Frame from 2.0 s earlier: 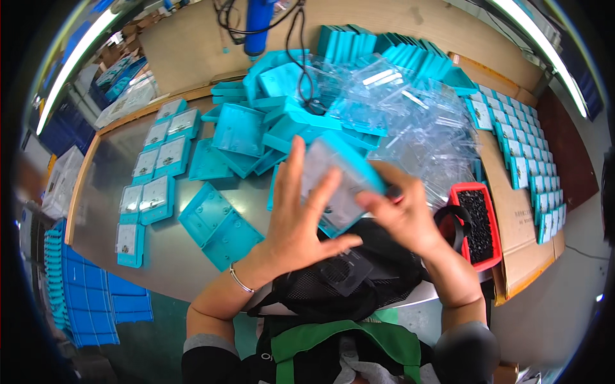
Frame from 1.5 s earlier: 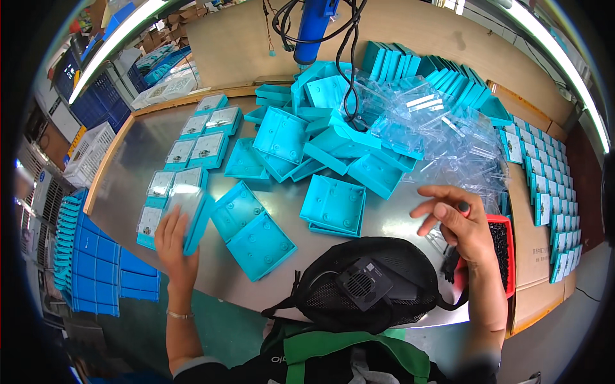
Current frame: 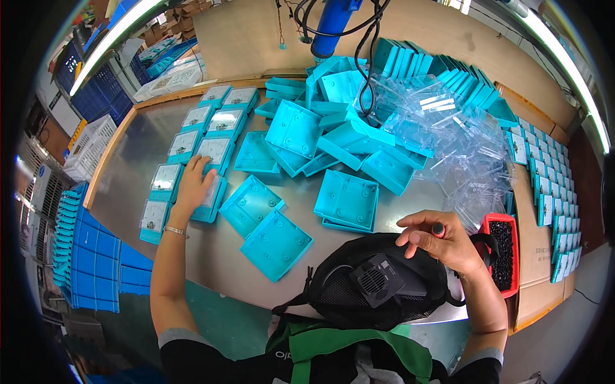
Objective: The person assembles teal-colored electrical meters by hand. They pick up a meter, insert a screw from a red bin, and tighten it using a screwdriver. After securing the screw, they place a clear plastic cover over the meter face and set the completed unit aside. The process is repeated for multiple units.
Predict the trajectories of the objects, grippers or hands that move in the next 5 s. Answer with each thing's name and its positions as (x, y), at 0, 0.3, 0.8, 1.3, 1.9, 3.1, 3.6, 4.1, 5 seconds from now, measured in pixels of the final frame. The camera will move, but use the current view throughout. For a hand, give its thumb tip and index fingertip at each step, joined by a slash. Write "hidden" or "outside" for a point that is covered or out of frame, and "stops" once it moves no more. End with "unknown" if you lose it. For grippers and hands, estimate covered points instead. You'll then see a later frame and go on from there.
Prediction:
teal voltmeter: (208, 198) (208, 180) stops
teal voltmeter: (213, 154) (223, 139) (220, 143) stops
teal voltmeter: (227, 123) (237, 112) stops
teal voltmeter: (546, 210) (546, 210) (546, 210) (459, 166) (390, 199) (358, 171) (365, 176) (375, 178) (375, 181)
red-handled screwdriver: (438, 230) (462, 231) hidden hidden (448, 197) hidden hidden hidden (421, 229)
clear plastic meter cover: hidden hidden hidden hidden hidden (438, 177) (414, 216) stops
left hand: (213, 171)/(207, 158) (207, 151)/(204, 139) (230, 181)/(235, 168) (351, 193)/(371, 189) (385, 209)/(388, 196) (360, 182)/(359, 170) (364, 188)/(364, 173) (370, 191)/(370, 175) unknown
right hand: (411, 236)/(401, 225) (438, 233)/(431, 222) (525, 216)/(533, 214) (478, 216)/(480, 194) (462, 185)/(458, 173) (444, 183)/(447, 175) (460, 205)/(460, 203) (502, 250)/(504, 246) (418, 231)/(417, 228)

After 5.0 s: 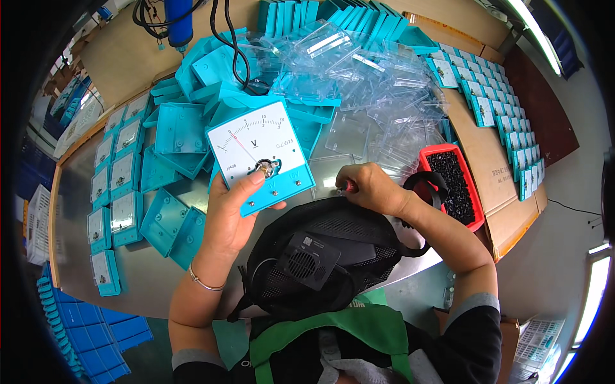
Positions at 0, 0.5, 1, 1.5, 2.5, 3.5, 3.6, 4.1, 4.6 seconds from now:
teal voltmeter: (262, 158) (263, 159) (264, 158) (266, 161) (268, 161) (282, 168) (280, 170) (284, 169) (300, 178)
red-handled screwdriver: (349, 186) (347, 192) (335, 168) (362, 164) (364, 166) hidden hidden hidden (343, 162)
clear plastic meter cover: (332, 176) (332, 176) (332, 176) (332, 176) (332, 176) (338, 177) (337, 177) (342, 176) (301, 165)
right hand: (346, 190)/(344, 187) (344, 195)/(347, 189) (341, 190)/(334, 169) (356, 137)/(350, 130) (363, 145)/(363, 146) (349, 196)/(331, 171) (345, 192)/(330, 167) (352, 186)/(343, 156) (330, 197)/(314, 149)

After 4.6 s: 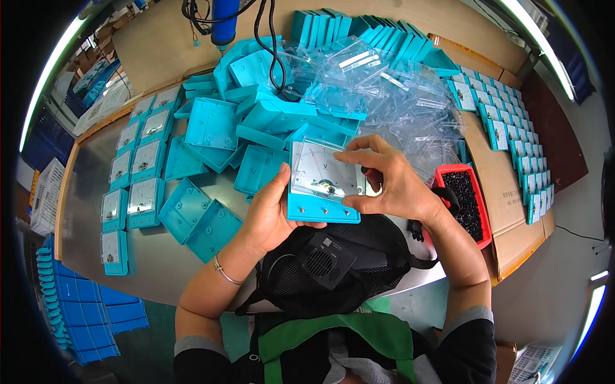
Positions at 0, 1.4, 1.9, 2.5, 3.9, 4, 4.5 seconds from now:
teal voltmeter: (325, 182) (324, 186) (325, 182) (219, 161) (290, 190) (290, 192) (299, 190)
red-handled screwdriver: (366, 171) hidden (386, 189) hidden (361, 178) (362, 181) (347, 200)
clear plastic meter cover: (328, 170) (326, 174) (329, 170) (197, 157) (276, 186) (275, 188) (289, 188)
teal plastic back case: (259, 171) (259, 171) (259, 171) (279, 172) (330, 180) (332, 184) (317, 180)
left hand: (279, 165)/(315, 167) (311, 202)/(321, 171) (314, 197)/(318, 165) (221, 182)/(179, 111) (296, 193)/(290, 138) (294, 191)/(289, 137) (327, 239)/(288, 139)
right hand: (351, 203)/(340, 156) (353, 193)/(350, 201) (374, 189)/(361, 186) (274, 196)/(278, 190) (346, 189)/(330, 152) (347, 192)/(329, 153) (327, 243)/(318, 157)

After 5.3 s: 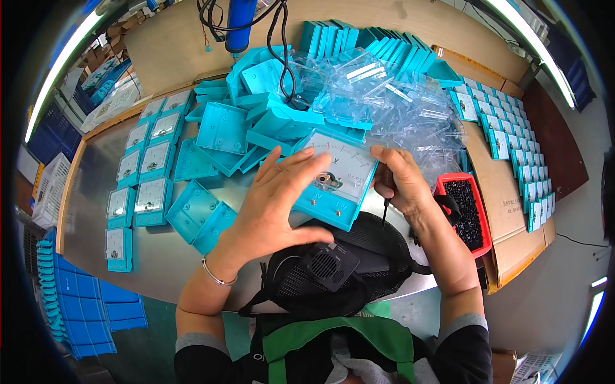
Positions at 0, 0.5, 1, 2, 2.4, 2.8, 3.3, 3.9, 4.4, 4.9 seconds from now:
teal voltmeter: (330, 179) (323, 195) (153, 261) (146, 253) stops
red-handled screwdriver: (387, 187) (377, 202) (383, 204) (368, 209) stops
clear plastic meter cover: (334, 167) (323, 182) (147, 257) (142, 249) stops
teal plastic back case: (332, 184) (331, 203) (163, 261) (157, 256) stops
black mesh waist bag: (338, 266) (338, 266) (338, 266) (340, 270) (335, 269) (328, 265) (322, 267) stops
left hand: (329, 227)/(331, 163) (315, 220)/(319, 176) (158, 281)/(147, 259) (267, 296)/(271, 276) (258, 295)/(262, 287) (261, 291)/(257, 279) (280, 272)/(271, 258) (264, 276)/(258, 273) (260, 277)/(256, 271) (258, 296)/(254, 281)
right hand: (373, 147)/(365, 167) (351, 207)/(348, 165) (362, 200)/(357, 183) (349, 236)/(341, 225) (346, 235)/(345, 227) (357, 234)/(354, 228) (353, 251)/(349, 246) (338, 295)/(331, 275) (346, 283)/(356, 260) (348, 283)/(350, 256)

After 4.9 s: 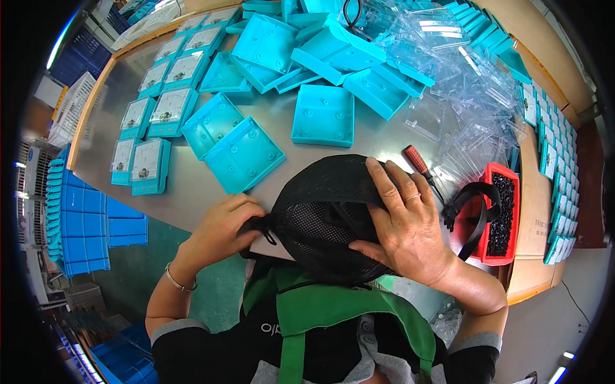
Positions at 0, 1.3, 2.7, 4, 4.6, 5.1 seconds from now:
black mesh waist bag: (344, 219) (352, 220) (352, 216) (348, 215) (347, 215) (349, 203)
left hand: (262, 232)/(261, 215) (273, 225)/(273, 214) (288, 235)/(282, 216) (281, 222)/(278, 209) (284, 222)/(278, 209) (263, 218)/(258, 211)
right hand: (366, 245)/(378, 214) (321, 223)/(305, 218) (310, 230)/(313, 222) (281, 216)/(263, 207) (302, 226)/(304, 218) (414, 232)/(417, 218)

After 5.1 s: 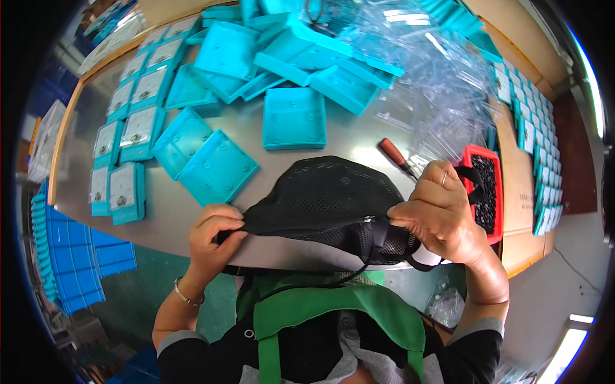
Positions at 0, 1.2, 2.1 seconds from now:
black mesh waist bag: (329, 208) (360, 222) (345, 220)
left hand: (245, 232)/(238, 226) (300, 226)/(306, 222) (278, 229)/(285, 220)
right hand: (398, 227)/(400, 214) (410, 264)/(415, 258) (405, 269)/(409, 259)

